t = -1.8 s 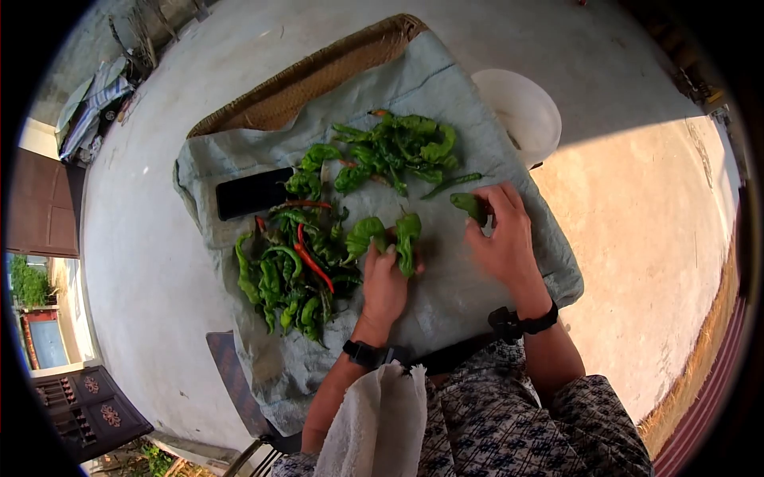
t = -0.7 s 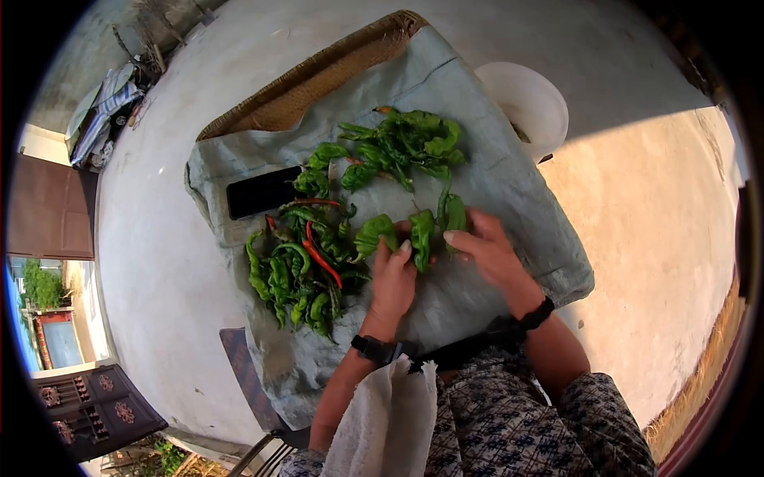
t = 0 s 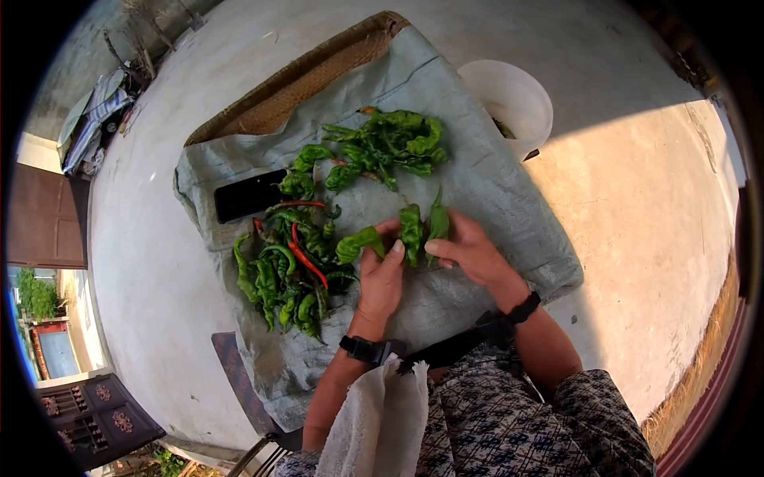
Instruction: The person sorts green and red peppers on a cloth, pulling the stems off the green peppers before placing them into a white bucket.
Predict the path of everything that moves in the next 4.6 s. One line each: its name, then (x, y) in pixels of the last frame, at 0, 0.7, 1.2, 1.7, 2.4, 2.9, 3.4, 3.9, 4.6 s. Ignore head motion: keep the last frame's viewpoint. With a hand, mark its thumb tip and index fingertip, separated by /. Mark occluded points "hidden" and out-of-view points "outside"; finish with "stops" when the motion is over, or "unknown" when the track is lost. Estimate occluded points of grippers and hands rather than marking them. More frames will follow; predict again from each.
smooth green pepper: (438, 222) (524, 124) hidden hidden hidden hidden hidden hidden hidden
wrinkled green pepper: (411, 230) (416, 231) (417, 230) (424, 227) (429, 219) (422, 223) (422, 223) (419, 220) (424, 215)
curved plump green pepper: (359, 244) (363, 244) (364, 245) (365, 240) (376, 228) (382, 219) (394, 222) (401, 226) (407, 224)
left hand: (399, 244)/(397, 220) (405, 247)/(402, 227) (406, 247)/(403, 226) (401, 238)/(401, 227) (387, 241)/(405, 226) (395, 240)/(401, 221) (396, 240)/(403, 229) (403, 240)/(406, 232) (413, 246)/(408, 239)
right hand: (429, 245)/(423, 223) (503, 145)/(524, 133) (464, 181)/(470, 158) (431, 232)/(421, 204) (443, 226)/(425, 196) (436, 230)/(422, 201) (439, 227)/(419, 203) (436, 227)/(420, 197) (423, 242)/(412, 205)

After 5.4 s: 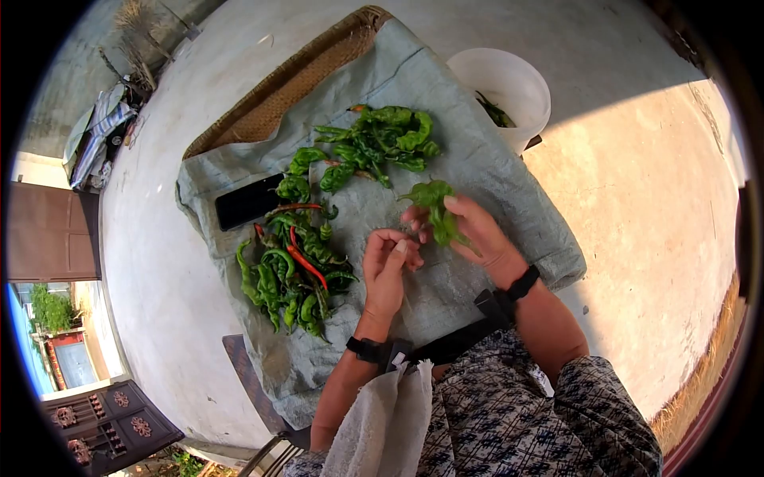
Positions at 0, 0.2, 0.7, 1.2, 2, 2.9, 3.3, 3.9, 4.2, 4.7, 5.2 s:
wrinkled green pepper: (441, 215) (439, 210) (421, 216) (449, 195) hidden hidden hidden hidden hidden hidden hidden
curved plump green pepper: (430, 199) (434, 195) (416, 204) (442, 178) hidden hidden hidden hidden hidden hidden hidden
bunch of twisted green peppers: hidden hidden hidden hidden hidden (410, 93) (421, 210) (409, 225) (412, 224) (415, 229) (423, 217)
left hand: (402, 243)/(403, 239) (404, 243)/(404, 239) (410, 246)/(409, 242) (415, 248)/(413, 242) (416, 248)/(414, 243) (413, 246)/(412, 244) (401, 243)/(396, 225) (404, 238)/(403, 229) (398, 238)/(401, 234) (392, 236)/(396, 243) (384, 235)/(394, 240)
right hand: (447, 199)/(418, 195) (454, 194)/(424, 196) (430, 218)/(414, 194) (451, 194)/(446, 167) (456, 98)/(457, 73) (418, 110)/(419, 89) (416, 207)/(410, 187) (409, 228)/(403, 207) (408, 225)/(404, 209) (410, 234)/(405, 215) (421, 220)/(411, 206)

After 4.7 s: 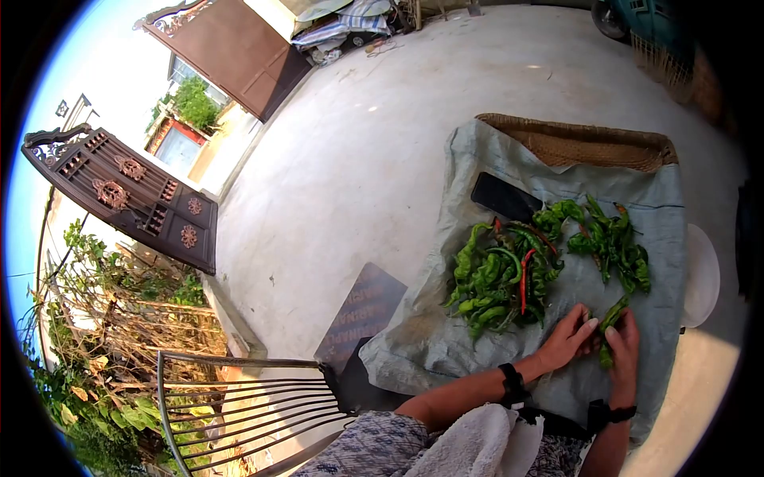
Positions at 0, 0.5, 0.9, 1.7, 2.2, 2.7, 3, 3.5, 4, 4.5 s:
bunch of twisted green peppers: (610, 328) (617, 324) (630, 322) (608, 327) (597, 331) (625, 323) (687, 301) (722, 275) hidden hidden
left hand: (593, 320)/(588, 326) (590, 314)/(587, 322) (590, 313)/(587, 322) (592, 324)/(592, 316) (589, 316)/(590, 308) (590, 316)/(592, 303) (596, 336)/(599, 331) (597, 337)/(599, 332) unknown
right hand: (610, 328)/(612, 313) (616, 325)/(616, 311) (635, 325)/(632, 303) (623, 332)/(624, 314) (601, 352)/(606, 328) (630, 342)/(632, 317) (683, 320)/(694, 300) (718, 285)/(726, 276) (724, 280)/(731, 276) (645, 269)/(658, 250)

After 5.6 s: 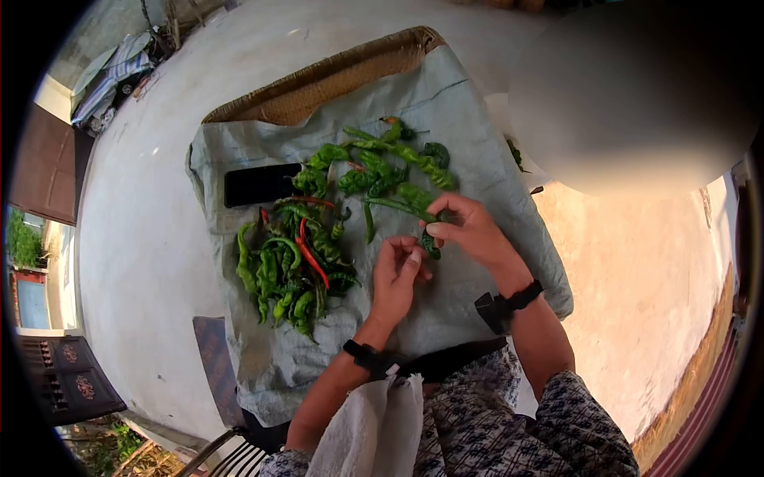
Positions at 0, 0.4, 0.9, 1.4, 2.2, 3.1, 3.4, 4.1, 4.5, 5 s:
bunch of slim and dark green peppers: (423, 222) (414, 248) (414, 249) (421, 246) (426, 247) (435, 248) (436, 243) (439, 239) (438, 231) (560, 138)
left hand: (414, 253)/(414, 244) (403, 247)/(407, 242) (410, 248)/(414, 253) (411, 249)/(416, 251) (414, 250)/(426, 257) stops
right hand: (429, 230)/(429, 219) (429, 258)/(425, 246) (443, 240)/(438, 228) (435, 249)/(424, 226) (436, 257)/(428, 235) (439, 254)/(430, 239) (441, 246)/(441, 236) (445, 238)/(441, 229) (445, 236)/(444, 218) (557, 146)/(562, 136)

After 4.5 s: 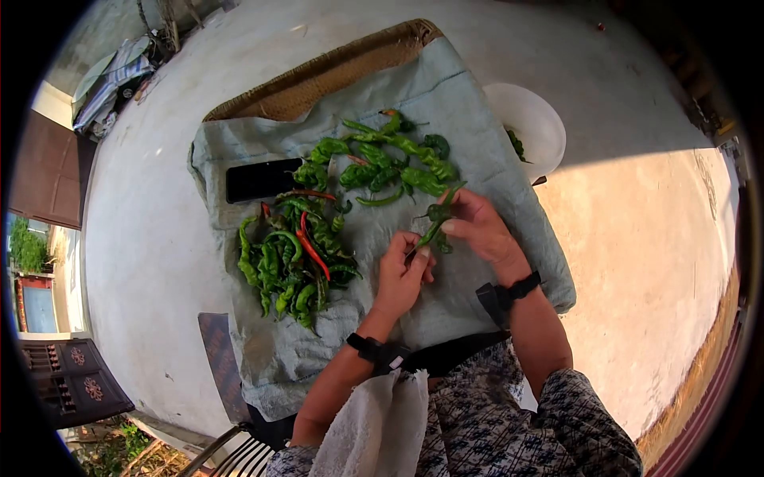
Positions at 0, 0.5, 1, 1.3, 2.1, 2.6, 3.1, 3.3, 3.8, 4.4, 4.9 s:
bunch of slim and dark green peppers: (438, 221) (559, 125) hidden hidden hidden hidden hidden hidden hidden hidden hidden
broad green pepper: (421, 180) (421, 180) (421, 180) (418, 180) (409, 179) (420, 182) (416, 223) (414, 222) (416, 221) (426, 222) (423, 218)
thin curved green chili: (380, 199) (380, 199) (380, 199) (380, 199) hidden hidden (438, 204) (439, 202) (435, 206) (443, 210) (442, 207)
left hand: (426, 249)/(423, 247) (426, 249)/(425, 248) (427, 249)/(425, 247) (426, 249)/(424, 247) (432, 255)/(430, 254) (432, 253)/(429, 254) (408, 236)/(412, 230) (414, 239)/(410, 231) (424, 244)/(408, 233) (412, 239)/(410, 234) (416, 242)/(414, 237)
right hand: (445, 225)/(444, 207) (556, 132)/(560, 122) (471, 161)/(470, 142) (397, 206)/(387, 195) (420, 201)/(422, 188) (426, 193)/(426, 170) (424, 228)/(408, 214) (426, 223)/(415, 207) (421, 236)/(417, 214) (433, 235)/(420, 211) (430, 236)/(419, 211)

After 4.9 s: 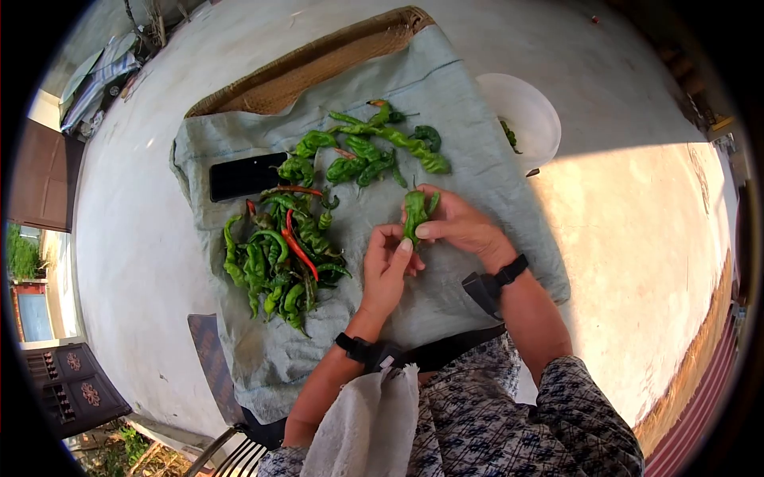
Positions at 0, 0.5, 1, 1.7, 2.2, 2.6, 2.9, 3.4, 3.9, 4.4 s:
broad green pepper: (414, 215) (421, 214) (424, 217) (491, 163) hidden hidden hidden hidden hidden hidden
thin curved green chili: (433, 203) hidden hidden hidden (532, 135) hidden hidden hidden hidden hidden
long light green pepper: (403, 142) (403, 142) (403, 142) (403, 142) (403, 142) (403, 142) (403, 142) (402, 163) (391, 185) (391, 200)
curled dark green pepper: (426, 137) (426, 137) (426, 137) (426, 137) (426, 137) (426, 137) (428, 150) (431, 176) (421, 227) (423, 234)
left hand: (407, 240)/(405, 234) (414, 243)/(401, 235) (423, 252)/(404, 234) (425, 252)/(412, 240) (426, 253)/(415, 241) (426, 253)/(416, 243) (425, 253)/(416, 244) (419, 248)/(412, 240) (404, 238)/(402, 231) (415, 241)/(407, 229)
right hand: (421, 234)/(409, 207) (412, 242)/(409, 212) (420, 236)/(413, 208) (471, 177)/(481, 152) (542, 116)/(561, 102) (445, 146)/(449, 119) (414, 159)/(416, 123) (421, 195)/(420, 180) (430, 214)/(414, 198) (425, 213)/(416, 205)

